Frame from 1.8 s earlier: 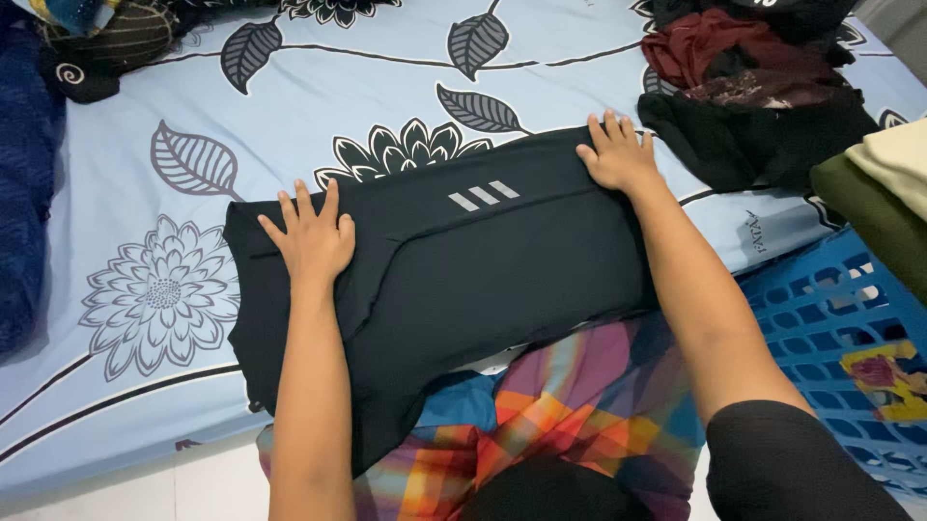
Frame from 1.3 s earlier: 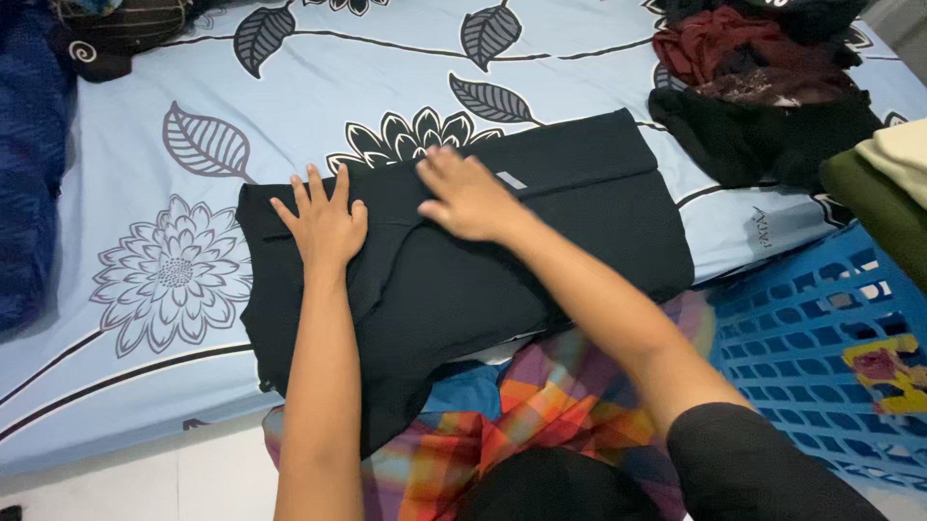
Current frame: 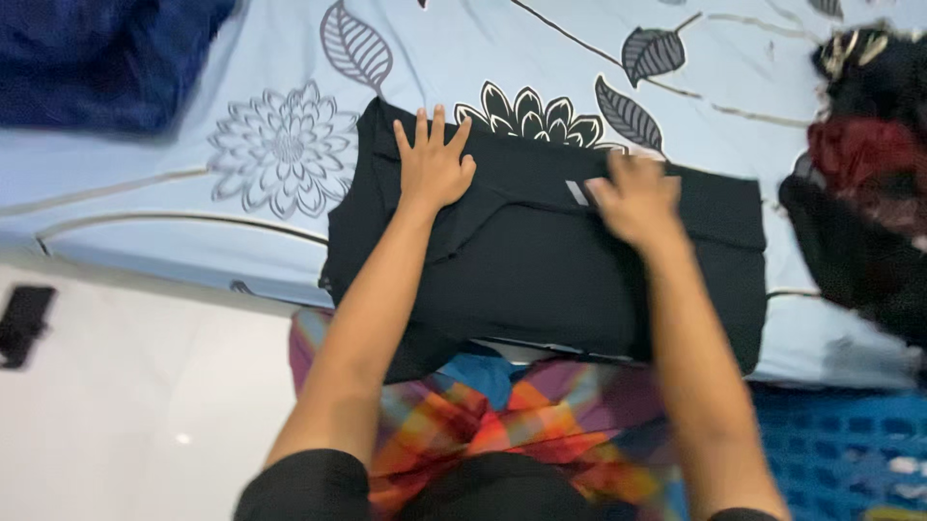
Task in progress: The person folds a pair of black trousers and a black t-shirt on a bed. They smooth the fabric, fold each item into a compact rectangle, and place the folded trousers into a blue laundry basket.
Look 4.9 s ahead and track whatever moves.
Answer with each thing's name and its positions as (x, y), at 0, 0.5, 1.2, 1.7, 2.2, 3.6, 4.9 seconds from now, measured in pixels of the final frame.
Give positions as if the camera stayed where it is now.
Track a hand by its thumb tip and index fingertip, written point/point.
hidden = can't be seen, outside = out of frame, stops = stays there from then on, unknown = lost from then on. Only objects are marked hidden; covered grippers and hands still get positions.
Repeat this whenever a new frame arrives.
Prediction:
black t-shirt with three grey stripes: (533, 253) (528, 259) (502, 256) (490, 254) (494, 249) (512, 250) (559, 269)
left hand: (468, 159)/(466, 118) (428, 149)/(414, 108) (365, 109)/(360, 87) (365, 107)/(367, 89) (367, 99)/(366, 91) (371, 115)/(356, 115) (468, 237)/(465, 229)
right hand: (593, 186)/(616, 155) (519, 196)/(537, 158) (397, 263)/(394, 238) (398, 259)/(394, 250) (399, 265)/(397, 249) (412, 263)/(412, 257) (750, 253)/(755, 256)

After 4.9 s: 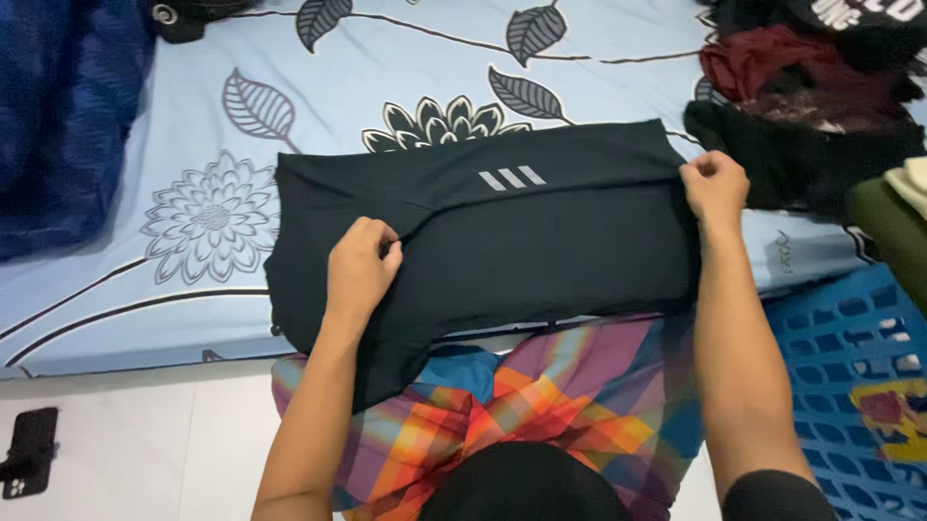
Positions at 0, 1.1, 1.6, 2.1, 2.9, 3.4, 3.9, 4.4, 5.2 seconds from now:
black t-shirt with three grey stripes: (471, 246) (471, 243) (472, 246) (432, 237) (432, 237) (432, 237) (478, 237) (469, 234) (461, 241)
left hand: (398, 245)/(391, 238) (425, 216)/(422, 211) (416, 219)/(413, 215) (592, 443)/(628, 429) (676, 393)/(686, 348) (549, 219)/(561, 187) (392, 193)/(363, 156) (347, 184)/(297, 149) (362, 176)/(336, 145)
right hand: (686, 167)/(692, 168) (677, 153)/(685, 165) (676, 162)/(692, 161) (570, 185)/(582, 168) (547, 180)/(557, 167) (547, 180)/(559, 157) (444, 206)/(442, 166) (543, 173)/(567, 137) (471, 192)/(478, 148)

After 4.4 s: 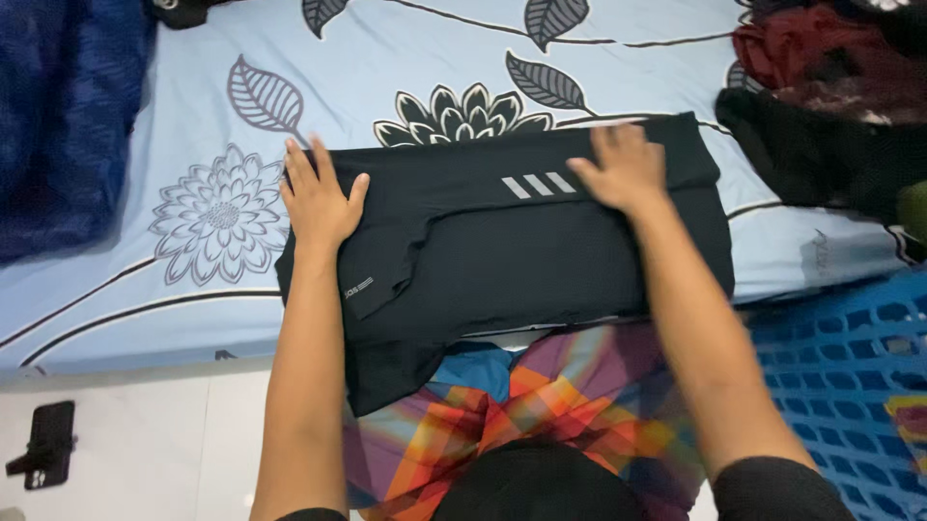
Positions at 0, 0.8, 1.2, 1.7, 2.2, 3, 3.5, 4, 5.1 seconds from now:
black t-shirt with three grey stripes: (492, 243) (485, 251) (506, 239) (513, 236) (491, 254) (496, 266) (481, 278) (485, 277) (521, 209)
left hand: (364, 177)/(313, 139) (380, 168)/(353, 135) (379, 172)/(351, 140) (378, 174)/(352, 143) (274, 162)/(268, 138) (333, 207)/(369, 202) (329, 209)/(362, 203) (352, 208)/(394, 207) (372, 202)/(410, 207)
right hand: (572, 166)/(599, 126) (494, 189)/(504, 140) (573, 161)/(599, 124) (653, 147)/(688, 116) (647, 147)/(675, 112) (412, 281)/(403, 263) (441, 278)/(416, 254) (435, 290)/(418, 276) (452, 273)/(441, 261)

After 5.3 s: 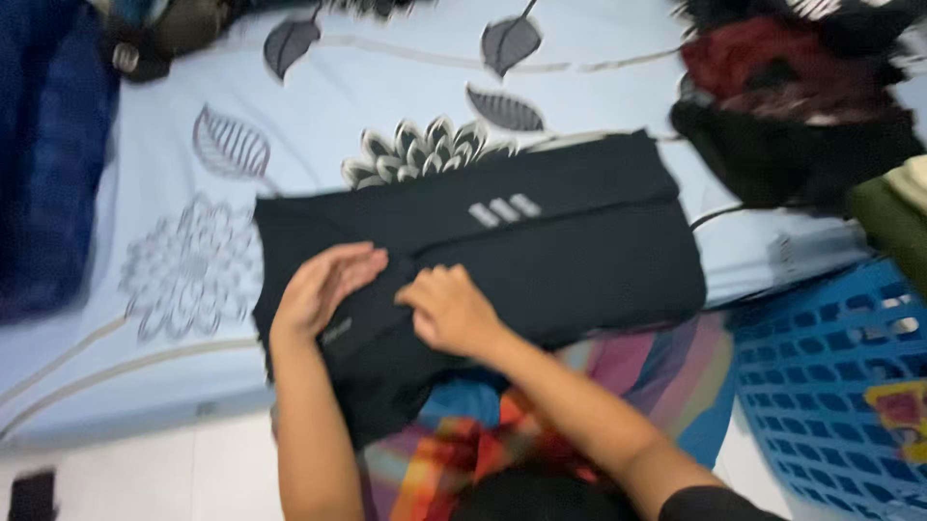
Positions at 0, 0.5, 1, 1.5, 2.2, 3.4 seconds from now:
black t-shirt with three grey stripes: (471, 263) (465, 282) (474, 292) (477, 289) (482, 290) (476, 281)
left hand: (329, 257)/(369, 249) (307, 270)/(343, 257) (281, 267)/(330, 254) (250, 275)/(327, 249) (292, 286)/(293, 275) (380, 276)/(358, 240)
right hand: (418, 316)/(404, 303) (410, 330)/(390, 320) (416, 334)/(395, 326) (399, 242)/(397, 242) (402, 257)/(395, 232) (387, 294)/(376, 252)

